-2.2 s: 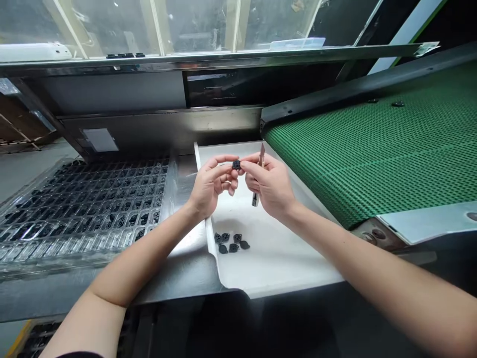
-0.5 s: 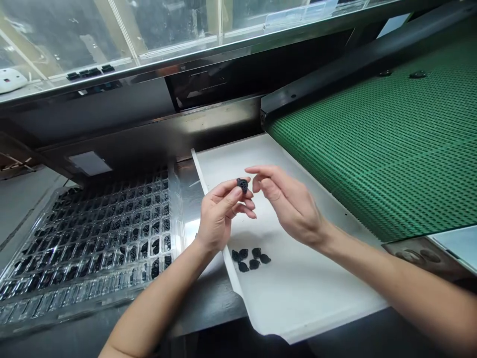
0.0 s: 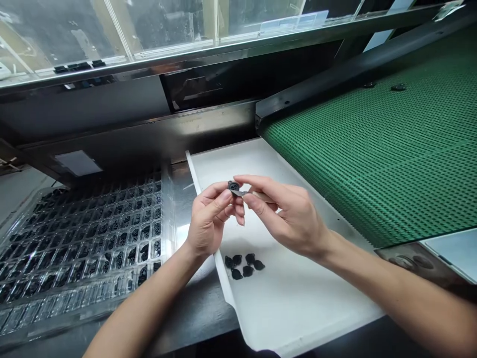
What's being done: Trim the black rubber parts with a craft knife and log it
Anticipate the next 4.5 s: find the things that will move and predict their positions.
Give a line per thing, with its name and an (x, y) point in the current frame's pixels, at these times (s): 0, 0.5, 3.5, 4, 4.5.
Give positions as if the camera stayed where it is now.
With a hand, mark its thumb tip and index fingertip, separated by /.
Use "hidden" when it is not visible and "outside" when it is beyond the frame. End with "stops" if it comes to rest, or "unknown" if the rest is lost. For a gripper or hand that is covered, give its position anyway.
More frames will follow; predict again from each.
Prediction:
craft knife: (246, 193) (247, 195) hidden hidden (276, 205)
left hand: (235, 190)/(239, 185) (239, 193)/(239, 188) (116, 224)/(124, 212) outside outside

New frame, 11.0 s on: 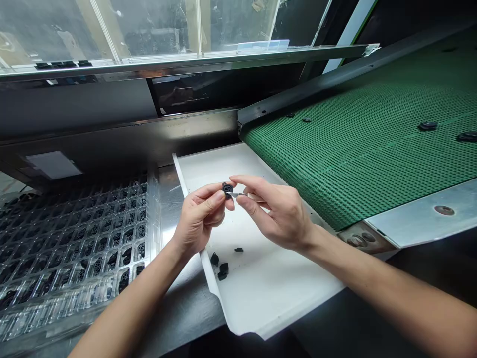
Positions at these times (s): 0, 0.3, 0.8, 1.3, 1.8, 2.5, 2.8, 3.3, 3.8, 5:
craft knife: (242, 195) (243, 193) (252, 187) (320, 89) (304, 111) (294, 112) (289, 113) (247, 188) (263, 207) hidden
small black rubber piece: (306, 120) (306, 120) (306, 120) (306, 120) hidden hidden hidden (219, 202) (226, 206) hidden
left hand: (228, 190)/(234, 186) (229, 190)/(235, 186) (225, 187)/(224, 189) (242, 203)/(245, 198) (238, 195)/(240, 205) (240, 198)/(247, 190) (242, 202)/(248, 192) (232, 203)/(233, 188) (236, 204)/(232, 201) unknown
right hand: (241, 195)/(231, 182) (241, 192)/(232, 181) (248, 186)/(238, 174) (299, 106)/(302, 104) (294, 122)/(300, 120) unknown

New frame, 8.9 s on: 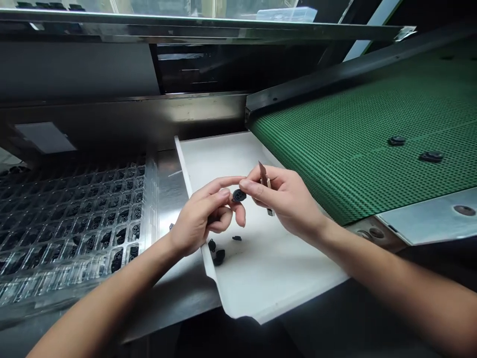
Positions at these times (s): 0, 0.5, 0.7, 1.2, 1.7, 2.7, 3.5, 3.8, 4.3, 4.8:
craft knife: (266, 187) (264, 189) (264, 189) (262, 184) (238, 225) (267, 192) (267, 191) (257, 191) (241, 190) (240, 190)
black rubber part: (238, 196) (237, 199) (237, 199) (225, 188) (223, 192) hidden hidden hidden hidden hidden
black rubber part: hidden hidden hidden hidden (212, 216) (237, 189) (237, 198) (224, 188) stops
left hand: (236, 185)/(251, 178) (240, 190)/(250, 177) (239, 192)/(248, 177) (227, 182)/(240, 175) (215, 164)/(239, 179) (230, 183)/(230, 187) (239, 189)/(236, 201) (227, 180)/(233, 183) (225, 179)/(228, 187) (225, 181)/(223, 193)
right hand: (238, 180)/(253, 194) (237, 184)/(250, 200) (237, 184)/(247, 199) (244, 181)/(233, 182) (221, 215)/(215, 210) (237, 184)/(249, 190) (236, 185)/(235, 188) (260, 175)/(233, 168) (237, 190)/(228, 173) (240, 190)/(228, 178)

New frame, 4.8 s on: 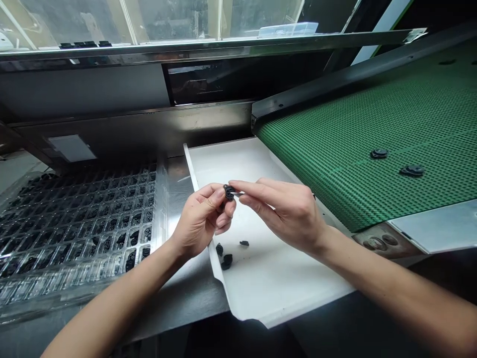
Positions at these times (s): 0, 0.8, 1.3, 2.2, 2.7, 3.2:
craft knife: (245, 195) (245, 196) (247, 194) (275, 186) (271, 194) (273, 195)
black rubber part: (229, 192) (228, 192) (230, 194) (234, 196) (236, 197) (240, 198)
left hand: (230, 187)/(229, 198) (230, 185)/(229, 198) (231, 187)/(232, 197) (237, 192)/(242, 193) (237, 194)/(242, 192) (243, 201)/(246, 193)
right hand: (245, 195)/(234, 184) (244, 195)/(232, 184) (245, 193)/(232, 184) (253, 183)/(245, 182) (245, 194)/(249, 199) (249, 195)/(251, 203)

